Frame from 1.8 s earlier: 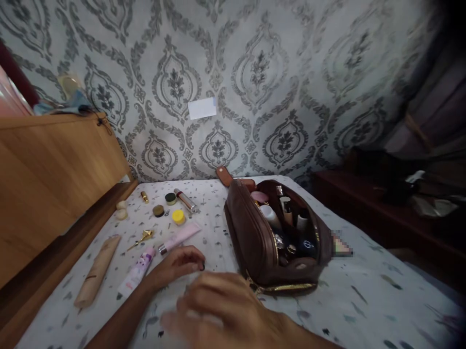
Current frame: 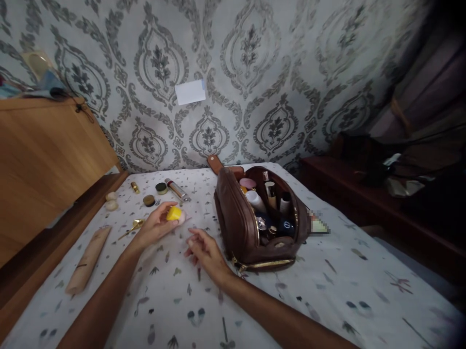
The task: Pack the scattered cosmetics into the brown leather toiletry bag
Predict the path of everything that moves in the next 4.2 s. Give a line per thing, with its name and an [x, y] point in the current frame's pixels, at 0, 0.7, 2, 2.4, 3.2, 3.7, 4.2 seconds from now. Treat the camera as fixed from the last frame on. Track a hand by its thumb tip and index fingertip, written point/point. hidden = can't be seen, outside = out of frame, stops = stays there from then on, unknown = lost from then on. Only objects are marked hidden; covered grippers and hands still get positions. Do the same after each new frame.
small jar with yellow lid: [175, 214] [185, 235] [186, 234] [187, 237] [191, 242] [191, 241] [228, 210]
left hand: [178, 220]/[177, 204] [193, 247]/[193, 221] [194, 247]/[190, 224] [190, 247]/[191, 227] [189, 248]/[192, 232] [190, 247]/[184, 223] [198, 253]/[198, 238]
right hand: [187, 241]/[187, 232] [196, 229]/[191, 235] [193, 235]/[190, 240] [188, 238]/[188, 236] [186, 242]/[189, 235] [183, 246]/[189, 235] [222, 210]/[223, 197]

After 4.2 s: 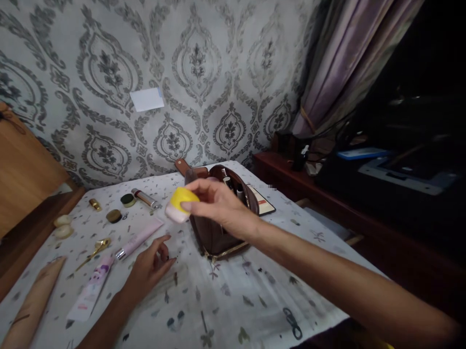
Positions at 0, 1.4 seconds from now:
right hand: [179, 207]/[182, 195] [208, 193]/[202, 191]

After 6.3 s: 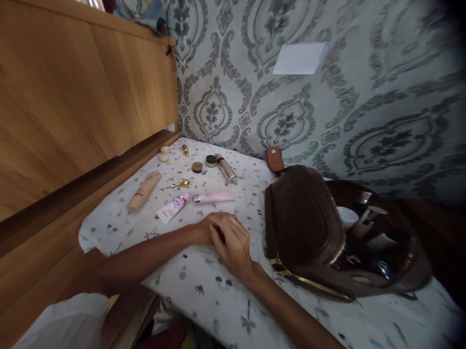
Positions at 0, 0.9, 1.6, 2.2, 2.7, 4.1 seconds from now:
pale green jar with dark lid: [210, 161] [210, 161] [210, 161] [210, 161] [210, 161] [230, 200]
small round black and gold pot: [197, 167] [197, 167] [200, 166] [209, 173] [209, 182] [209, 182]
left hand: [234, 237]/[235, 237] [225, 206]/[232, 201] [205, 171]/[203, 166] [215, 179]/[214, 175] [208, 176]/[207, 172] [239, 205]/[242, 189]
right hand: [215, 226]/[207, 221] [238, 213]/[236, 207] [238, 213]/[233, 210] [237, 214]/[231, 211] [237, 214]/[231, 212] [236, 210]/[239, 199]

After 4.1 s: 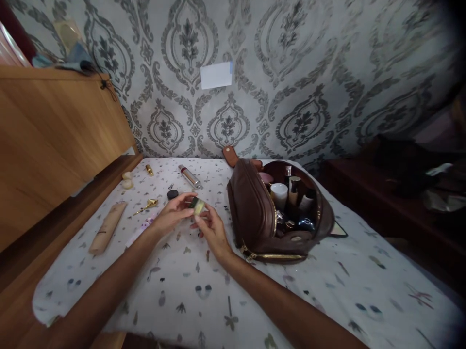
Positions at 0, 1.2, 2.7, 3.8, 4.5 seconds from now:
pale green jar with dark lid: [197, 206] [196, 215] [199, 212] [200, 205] [266, 158]
left hand: [195, 209]/[197, 194] [195, 219]/[196, 201] [200, 221]/[195, 204] [201, 223]/[197, 205] [203, 224]/[203, 213]
right hand: [196, 215]/[200, 203] [190, 222]/[199, 207] [200, 214]/[203, 204] [201, 207]/[206, 196] [270, 164]/[265, 154]

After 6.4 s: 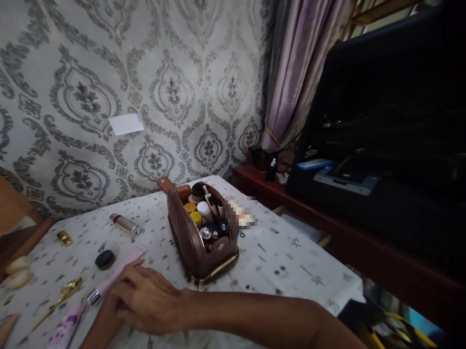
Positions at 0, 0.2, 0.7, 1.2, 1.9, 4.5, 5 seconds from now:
pink floral tube with pink cap: [67, 327] [67, 327] [67, 327] [67, 327] [67, 327] [125, 293] [146, 248]
left hand: [138, 287]/[141, 273] [134, 287]/[140, 263] stops
right hand: [111, 319]/[113, 299] [116, 307]/[110, 297] [123, 302]/[119, 295] [119, 306]/[106, 303] [118, 305]/[110, 303] [110, 318]/[123, 291] [136, 255]/[141, 225]

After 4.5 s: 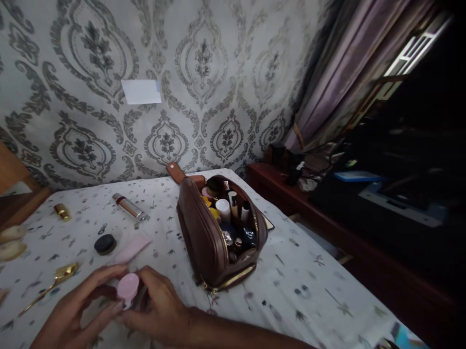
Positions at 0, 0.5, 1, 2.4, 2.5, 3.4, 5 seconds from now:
small round black and gold pot: [105, 244] [105, 244] [105, 244] [106, 242] [106, 242] [149, 270] [206, 191]
pink floral tube with pink cap: [127, 290] [166, 254] [214, 180] [129, 300] [129, 299] [145, 297] [145, 297]
right hand: [110, 322]/[125, 289] [158, 276]/[163, 229] [217, 173]/[221, 163] [143, 304]/[138, 298] [145, 305]/[137, 294] [151, 289]/[150, 261] [209, 201]/[197, 190]

